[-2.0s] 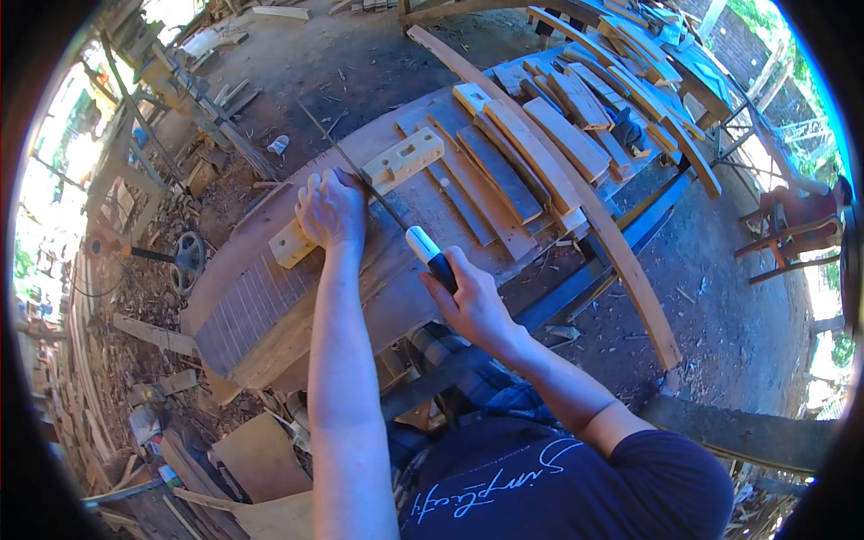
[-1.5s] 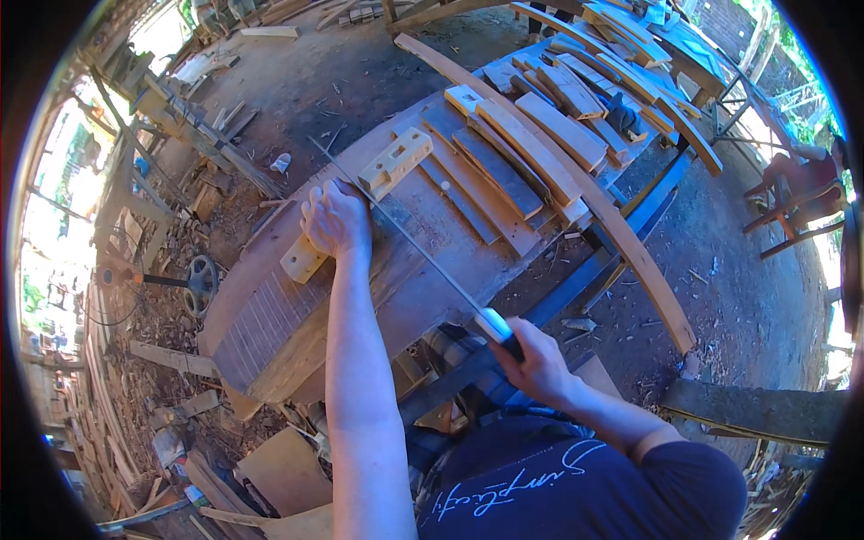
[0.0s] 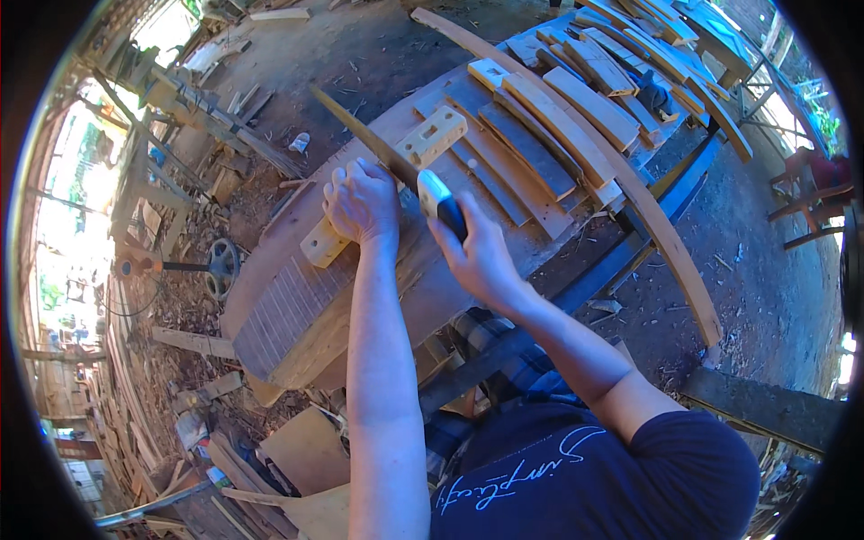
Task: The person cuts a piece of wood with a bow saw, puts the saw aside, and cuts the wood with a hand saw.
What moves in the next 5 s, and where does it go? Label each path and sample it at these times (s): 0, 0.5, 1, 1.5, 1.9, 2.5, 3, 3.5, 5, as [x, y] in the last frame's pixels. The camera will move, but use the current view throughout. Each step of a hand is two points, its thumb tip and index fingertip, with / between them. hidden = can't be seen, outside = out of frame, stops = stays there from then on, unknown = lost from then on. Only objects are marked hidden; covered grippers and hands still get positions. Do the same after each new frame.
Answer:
hand saw with black and white handle: [400, 165] [451, 222] [422, 200] [411, 190] [414, 187] [451, 222] [466, 231] [477, 235] [462, 207]
left hand: [362, 161]/[358, 177] [362, 162]/[359, 175] [355, 162]/[352, 174] [348, 161]/[347, 175] [362, 160]/[361, 174] [357, 165]/[358, 178] [358, 163]/[358, 177] [359, 161]/[362, 175] [375, 157]/[376, 166]
right hand: [430, 227]/[447, 215] [503, 295]/[512, 278] [469, 265]/[479, 249] [458, 253]/[470, 243] [460, 265]/[477, 254] [511, 303]/[517, 285] [533, 318]/[537, 301] [544, 321]/[552, 311] [533, 274]/[532, 276]

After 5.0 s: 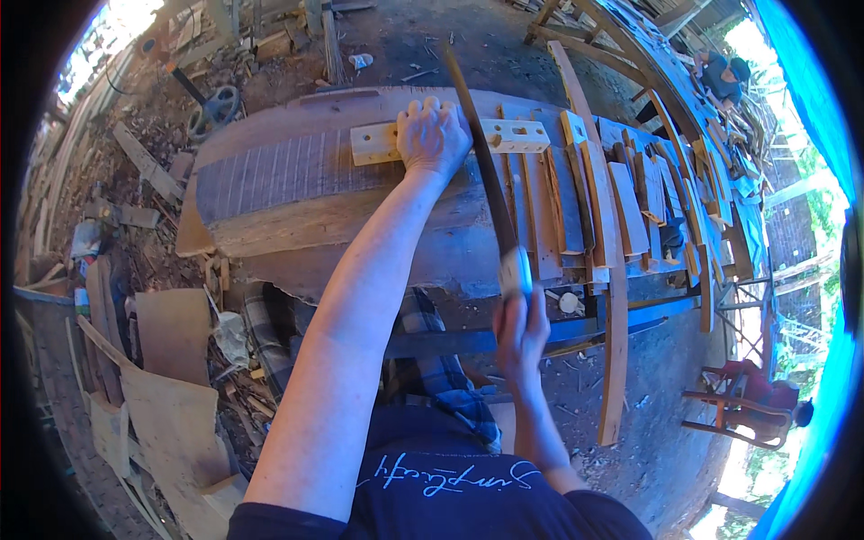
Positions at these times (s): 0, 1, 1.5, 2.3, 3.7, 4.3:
hand saw with black and white handle: [497, 205] [488, 165] [481, 168] [481, 172] [495, 213] [473, 165]
pale wood block with drilled holes: [452, 139] [456, 141] [446, 144] [442, 140] [424, 124] [437, 139]
left hand: [456, 116]/[448, 124] [459, 118]/[452, 123] [443, 120]/[437, 127] [445, 113]/[428, 122] [424, 100]/[410, 110] [432, 112]/[420, 121]
right hand: [515, 295]/[510, 297] [505, 252]/[498, 260] [495, 247]/[492, 249] [472, 254]/[478, 258] [505, 294]/[503, 298] [466, 247]/[473, 251]

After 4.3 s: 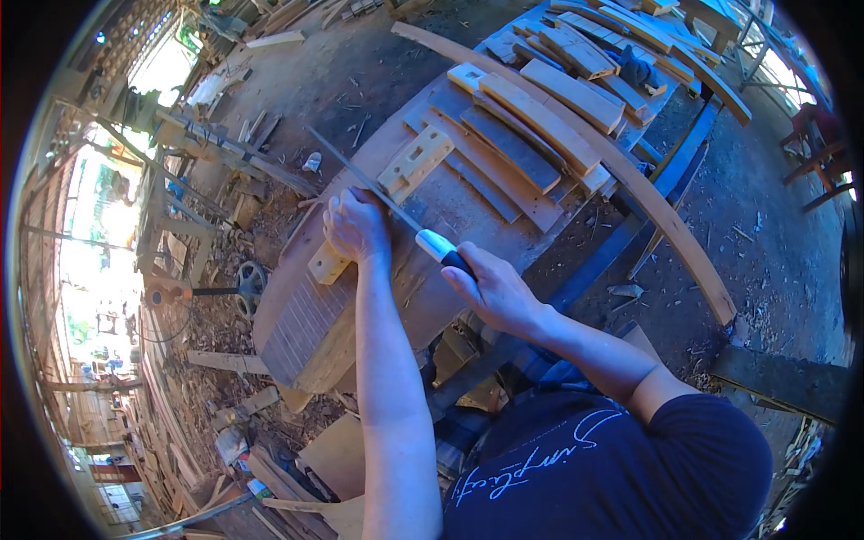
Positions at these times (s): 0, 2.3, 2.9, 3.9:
hand saw with black and white handle: [398, 212] [405, 195] [391, 185] [487, 243]
left hand: [355, 190]/[356, 201] [376, 174]/[379, 182] stops
right hand: [447, 275]/[463, 267] [472, 222]/[476, 238] [435, 186]/[437, 182] [576, 315]/[561, 299]

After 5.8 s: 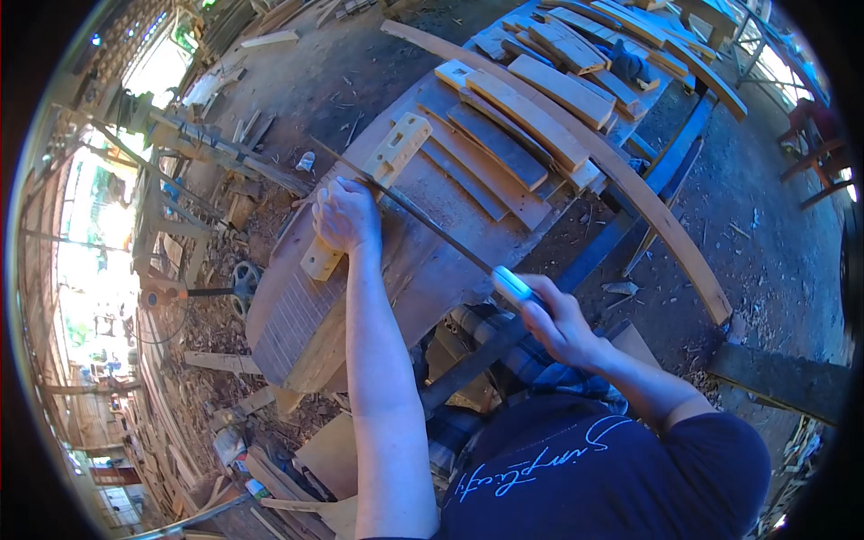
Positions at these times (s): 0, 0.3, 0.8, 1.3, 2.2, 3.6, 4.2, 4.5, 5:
hand saw with black and white handle: [447, 238] [411, 220] [388, 211] [450, 256] [453, 250] [537, 184] [521, 203] [548, 197] [534, 184]
pale wood block with drilled holes: [363, 193] [358, 201] [367, 200] [371, 198] [367, 194] [375, 206] stops
left hand: [340, 183]/[343, 195] [335, 190]/[338, 201] [343, 190]/[344, 201] [345, 183]/[347, 195] [344, 182]/[347, 194] outside outside outside outside
right hand: [520, 304]/[510, 280] [468, 274]/[463, 257] [440, 265]/[437, 244] [510, 325]/[505, 282] [518, 317]/[514, 281] [580, 283]/[582, 256] [562, 287]/[565, 259] [581, 273]/[583, 247] [581, 264]/[580, 239]

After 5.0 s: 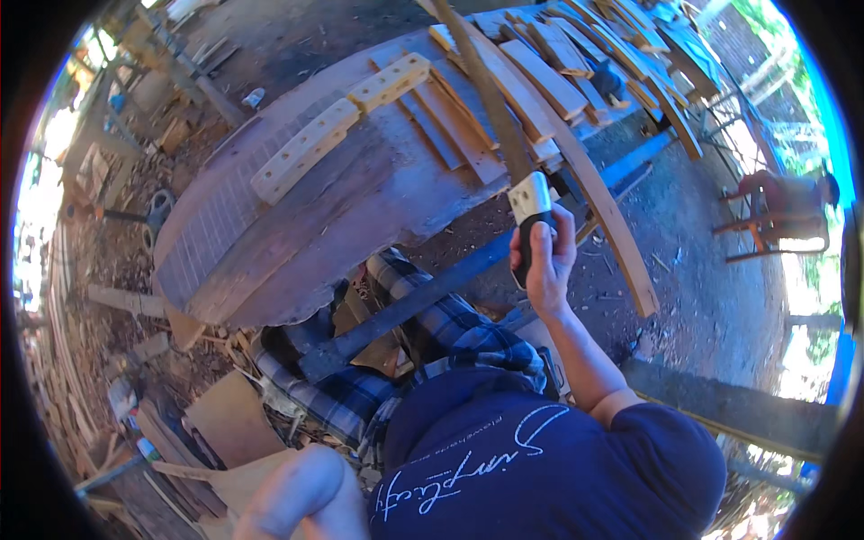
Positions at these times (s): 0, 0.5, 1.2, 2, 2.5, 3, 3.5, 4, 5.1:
hand saw with black and white handle: [510, 139] [506, 152] [405, 142] [374, 130] [383, 139] [405, 151] [411, 164] [390, 149] [373, 118]
left hand: outside [321, 250]/[311, 269] [317, 99]/[311, 106] [320, 96]/[315, 109] [317, 95]/[313, 110] [325, 96]/[318, 108] [314, 93]/[308, 106] [313, 93]/[310, 105] [329, 92]/[327, 101]
right hand: [537, 222]/[538, 202] [542, 245]/[540, 225] [457, 221]/[453, 198] [432, 196]/[428, 178] [446, 201]/[437, 190] [452, 214]/[446, 203] [464, 227]/[456, 212] [443, 202]/[437, 198] [428, 155]/[424, 170]

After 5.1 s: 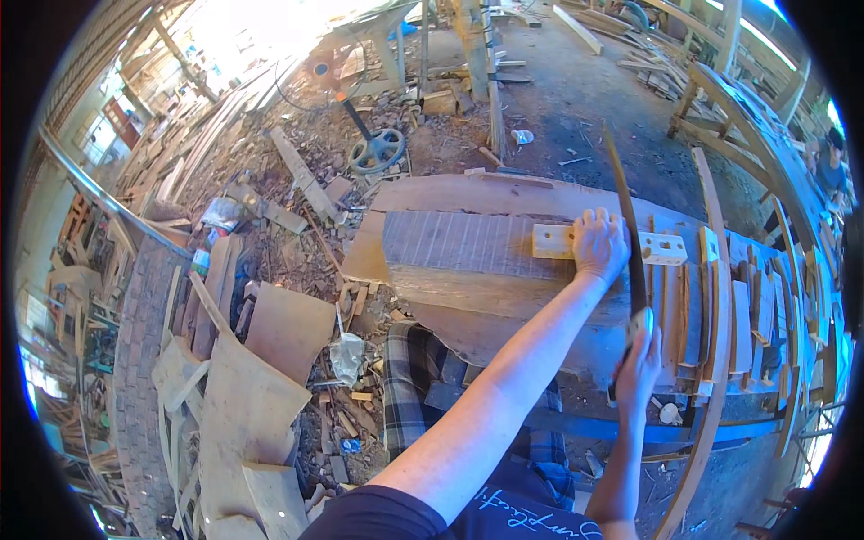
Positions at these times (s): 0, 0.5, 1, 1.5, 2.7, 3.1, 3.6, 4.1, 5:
hand saw with black and white handle: [637, 277] [637, 286] [633, 296] [632, 323] [630, 270] [632, 296] [632, 273] [626, 311] [631, 326]
pale wood block with drilled holes: [614, 244] [612, 242] [607, 244] [606, 240] [601, 237] [601, 231] [602, 239] [605, 239] [607, 244]
left hand: [620, 224]/[613, 227] [617, 222]/[611, 226] [614, 221]/[605, 226] [610, 220]/[600, 226] [606, 215]/[596, 223] [606, 209]/[594, 219] [601, 215]/[593, 221] [608, 218]/[599, 225] [610, 220]/[599, 227]
right hand: [648, 336]/[635, 341] [637, 356]/[630, 359] [632, 367]/[625, 366] [625, 385]/[622, 388] [624, 327]/[621, 332] [623, 364]/[622, 370] [623, 331]/[622, 333] [615, 374]/[613, 375] [624, 382]/[619, 383]

